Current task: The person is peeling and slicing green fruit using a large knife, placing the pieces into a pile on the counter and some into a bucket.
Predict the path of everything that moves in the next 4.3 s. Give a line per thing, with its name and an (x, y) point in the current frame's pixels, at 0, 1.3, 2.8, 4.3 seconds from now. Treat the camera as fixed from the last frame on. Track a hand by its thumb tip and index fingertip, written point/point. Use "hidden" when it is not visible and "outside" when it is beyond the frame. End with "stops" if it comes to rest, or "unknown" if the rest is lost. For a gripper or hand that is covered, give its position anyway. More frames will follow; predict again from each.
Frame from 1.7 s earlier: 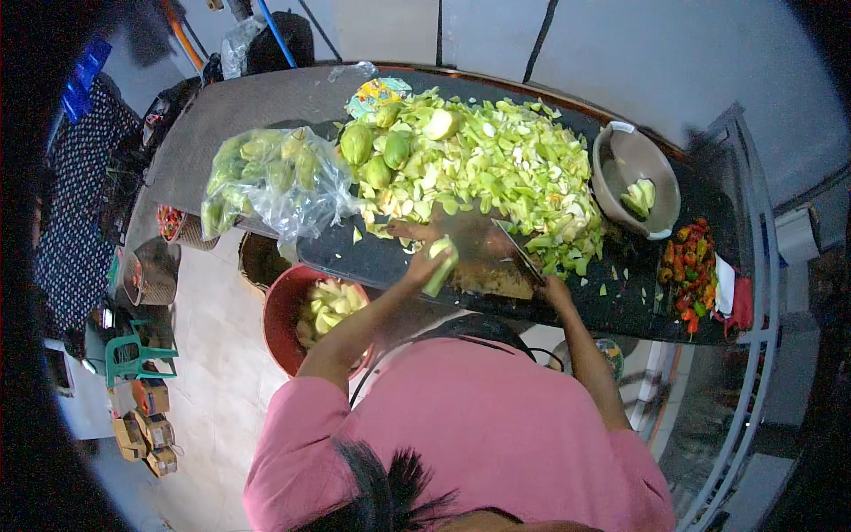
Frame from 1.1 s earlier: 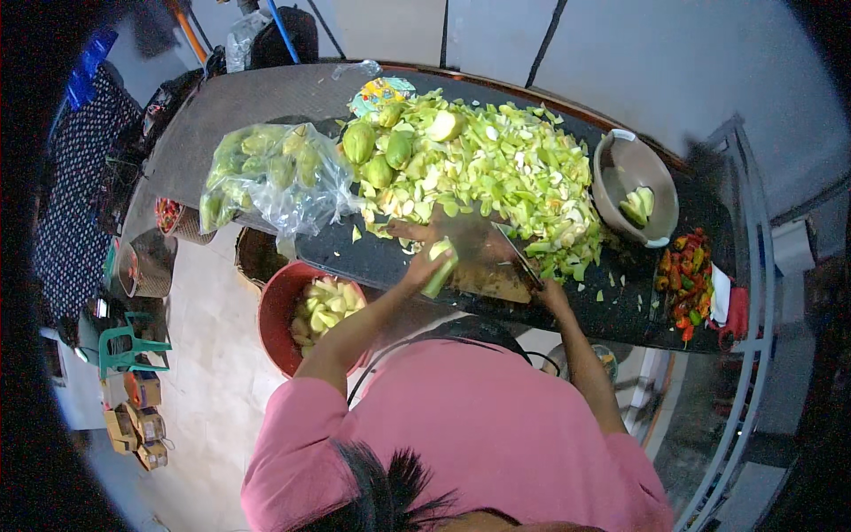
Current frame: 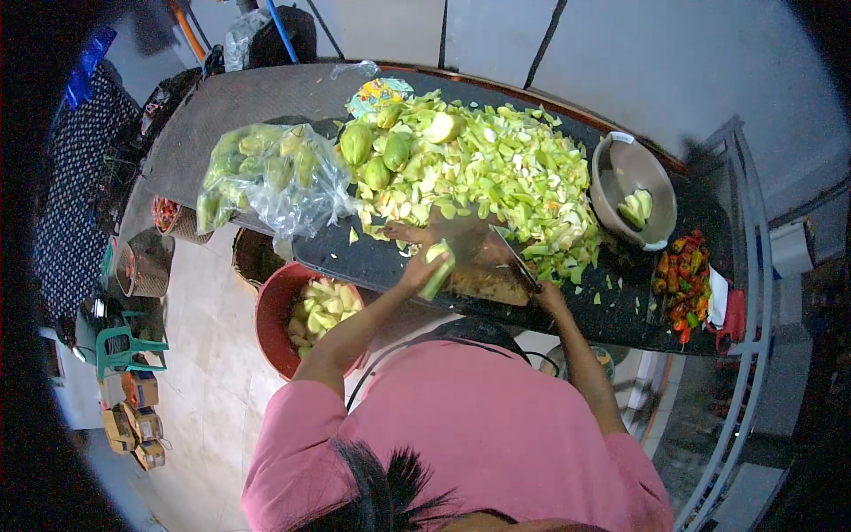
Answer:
large knife with black handle: (516, 258) (534, 254) (494, 190) (557, 153)
peeled pale green chayote: (439, 265) (435, 266) (470, 218) (493, 195)
left hand: (447, 253)/(437, 243) (445, 255)/(430, 245) (486, 244)/(478, 196) (509, 217)/(499, 180)
right hand: (531, 296)/(536, 287) (540, 277)/(546, 268) (517, 247)/(521, 241) (560, 201)/(560, 206)

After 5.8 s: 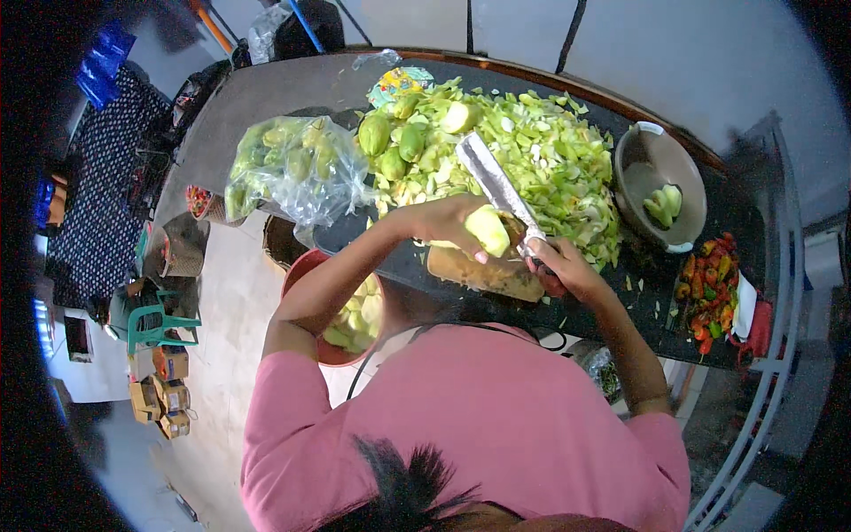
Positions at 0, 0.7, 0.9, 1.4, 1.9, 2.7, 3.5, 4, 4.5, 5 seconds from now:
large knife with black handle: (501, 193) (506, 197) (510, 186) (503, 189) (520, 180) (494, 180) (532, 146) (520, 170) (504, 188) (497, 178)
peeled pale green chayote: (488, 230) (488, 228) (492, 216) (487, 226) (483, 204) (482, 200) (499, 185) (496, 196) (489, 204) (487, 197)
left hand: (485, 260)/(505, 226) (483, 252)/(501, 234) (489, 239)/(503, 218) (479, 250)/(494, 234) (490, 223)/(497, 206) (492, 219)/(492, 205) (505, 205)/(507, 192) (494, 227)/(513, 194) (497, 229)/(505, 203) (496, 228)/(502, 196)
right hand: (534, 242)/(537, 268) (531, 238)/(527, 268) (531, 227)/(530, 251) (525, 243)/(527, 270) (542, 231)/(544, 243) (525, 221)/(531, 229) (545, 195)/(550, 200) (551, 223)/(555, 241) (538, 234)/(543, 235) (535, 223)/(544, 219)

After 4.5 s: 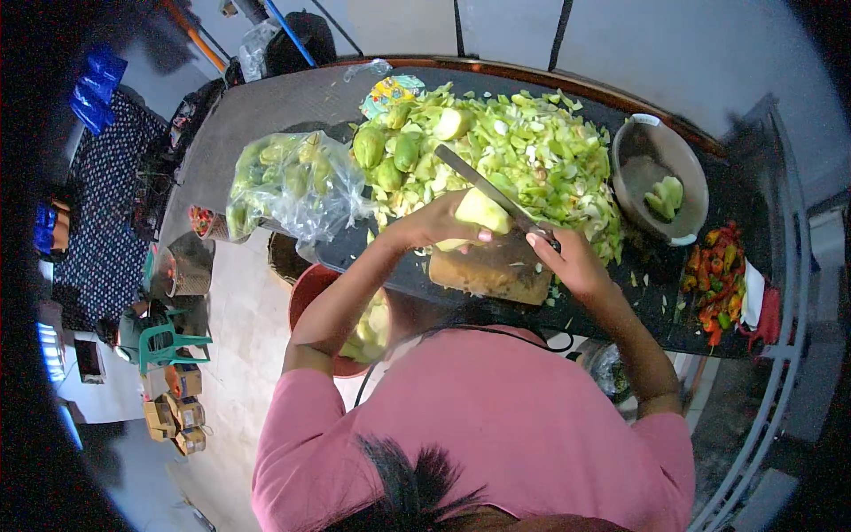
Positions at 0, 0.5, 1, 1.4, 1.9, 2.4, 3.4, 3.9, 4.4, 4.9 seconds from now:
large knife with black handle: (496, 196) (488, 186) (478, 211) (476, 186) (507, 166) (479, 199) (515, 171) (489, 218) (517, 165) (489, 200)
peeled pale green chayote: (481, 213) (479, 206) (478, 221) (474, 209) (473, 214) (475, 235) (472, 216) (475, 222) (474, 221) (473, 229)
left hand: (491, 238)/(498, 210) (489, 237)/(495, 204) (483, 257)/(493, 217) (492, 235)/(489, 200) (477, 248)/(493, 207) (476, 269)/(495, 218) (473, 248)/(489, 203) (481, 257)/(497, 210) (481, 257)/(493, 210) (477, 270)/(496, 214)
right hand: (533, 240)/(539, 240) (529, 229)/(539, 224) (529, 248)/(536, 240) (532, 222)/(541, 214) (543, 231)/(548, 244) (523, 255)/(535, 259) (542, 231)/(549, 240) (528, 248)/(538, 243) (532, 231)/(536, 240) (524, 258)/(528, 252)

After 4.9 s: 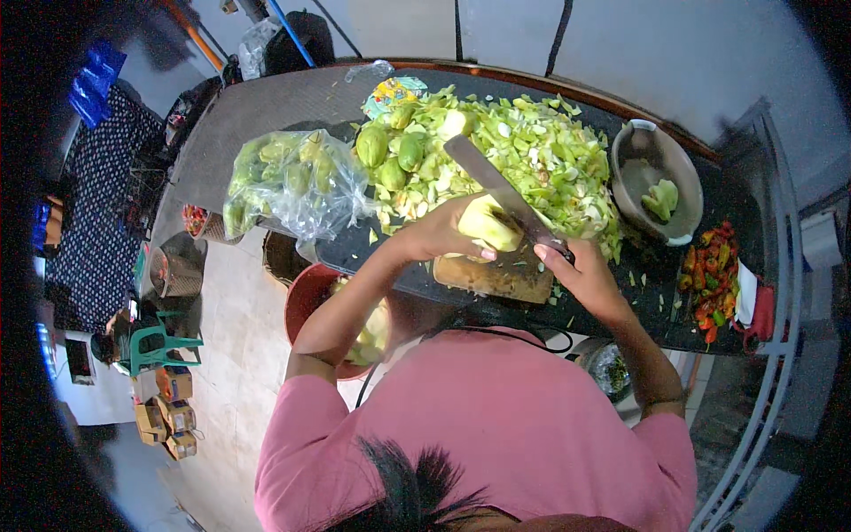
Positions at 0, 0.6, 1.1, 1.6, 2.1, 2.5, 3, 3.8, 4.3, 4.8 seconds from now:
large knife with black handle: (505, 196) (494, 207) (494, 211) (500, 185) (492, 223) (499, 197) (498, 203) (486, 212) (492, 238) (473, 229)
peeled pale green chayote: (491, 223) (488, 238) (484, 246) (481, 227) (485, 223) (492, 214) (484, 223) (479, 242) (478, 226) (488, 233)
left hand: (496, 263)/(512, 209) (485, 272)/(508, 221) (474, 272)/(495, 236) (482, 259)/(502, 212) (483, 260)/(503, 208) (505, 245)/(504, 203) (489, 258)/(502, 208) (478, 280)/(504, 226) (477, 266)/(497, 217) (484, 268)/(502, 220)
right hand: (540, 252)/(542, 246) (534, 260)/(540, 262) (528, 269)/(544, 284) (533, 255)/(539, 273) (541, 256)/(551, 251) (550, 234)/(558, 222) (546, 245)/(552, 239) (530, 267)/(537, 270) (539, 270)/(547, 258) (534, 267)/(544, 252)

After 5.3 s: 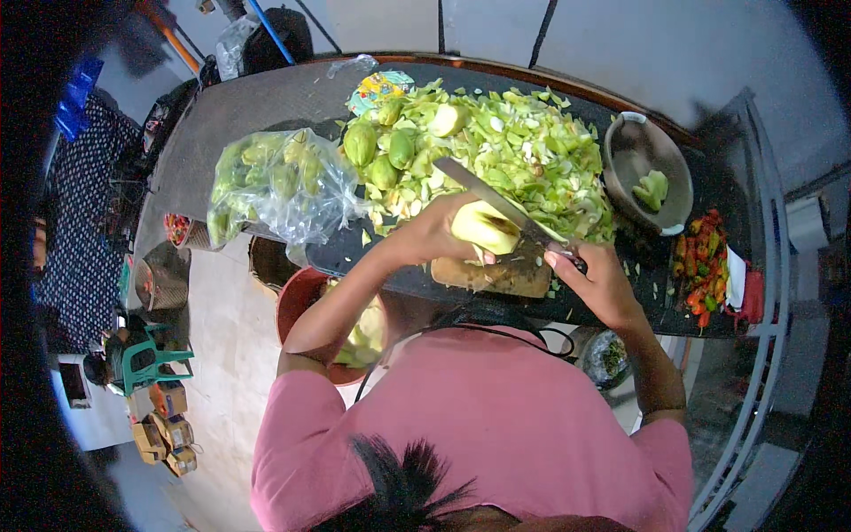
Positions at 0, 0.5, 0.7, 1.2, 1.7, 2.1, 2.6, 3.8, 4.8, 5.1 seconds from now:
large knife with black handle: (507, 209) (499, 219) (498, 221) (515, 188) (489, 238) (485, 240) (476, 221) (472, 226) (494, 182) (473, 214)
peeled pale green chayote: (487, 227) (485, 246) (485, 247) (479, 227) (474, 213) (468, 212) (473, 217) (462, 222) (459, 225) (456, 237)
left hand: (490, 265)/(506, 209) (483, 282)/(509, 220) (480, 278)/(501, 214) (476, 262)/(495, 212) (478, 253)/(496, 205) (476, 251)/(492, 204) (475, 253)/(486, 202) (469, 260)/(480, 208) (457, 271)/(476, 215) (462, 276)/(483, 215)
right hand: (553, 255)/(555, 252) (544, 273)/(548, 272) (543, 281)/(548, 282) (548, 267)/(555, 280) (553, 269)/(561, 254) (552, 270)/(559, 254) (542, 259)/(549, 241) (530, 261)/(536, 245) (529, 253)/(530, 253) (526, 266)/(529, 258)

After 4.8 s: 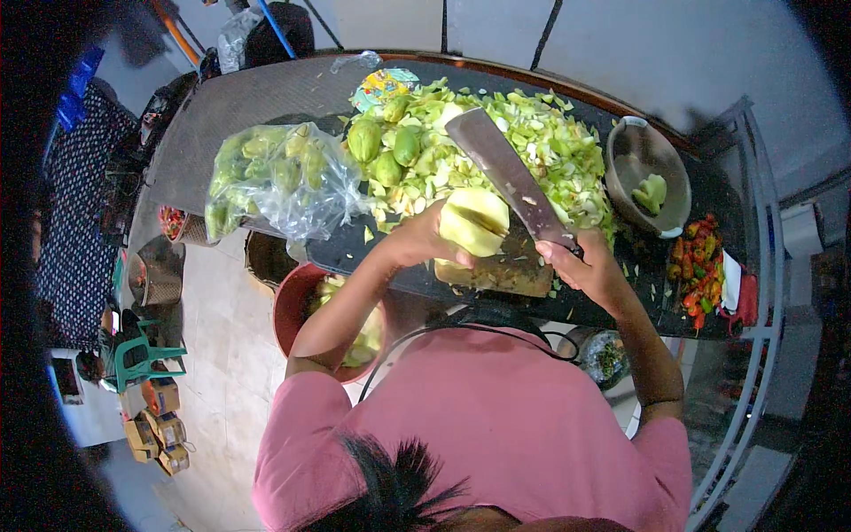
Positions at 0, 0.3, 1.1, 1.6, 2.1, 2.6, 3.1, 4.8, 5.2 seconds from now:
large knife with black handle: (511, 180) (489, 210) (488, 221) (475, 243) (468, 232) (487, 217) (481, 168) (524, 200) (551, 216)
peeled pale green chayote: (473, 221) (472, 232) (466, 231) (457, 202) (464, 204) (465, 210) (462, 221) (479, 214) (508, 217)
left hand: (471, 266)/(489, 212) (479, 271)/(498, 212) (470, 258)/(489, 212) (460, 245)/(467, 195) (471, 248)/(467, 192) (473, 253)/(485, 217) (454, 254)/(490, 218) (488, 250)/(491, 196) (512, 248)/(517, 203)
right hand: (544, 249)/(544, 250) (542, 262)/(542, 255) (535, 281)/(544, 296) (540, 271)/(545, 244) (531, 267)/(538, 234) (513, 243)/(527, 233) (518, 243)/(529, 265) (562, 237)/(571, 231) (579, 249)/(582, 248)

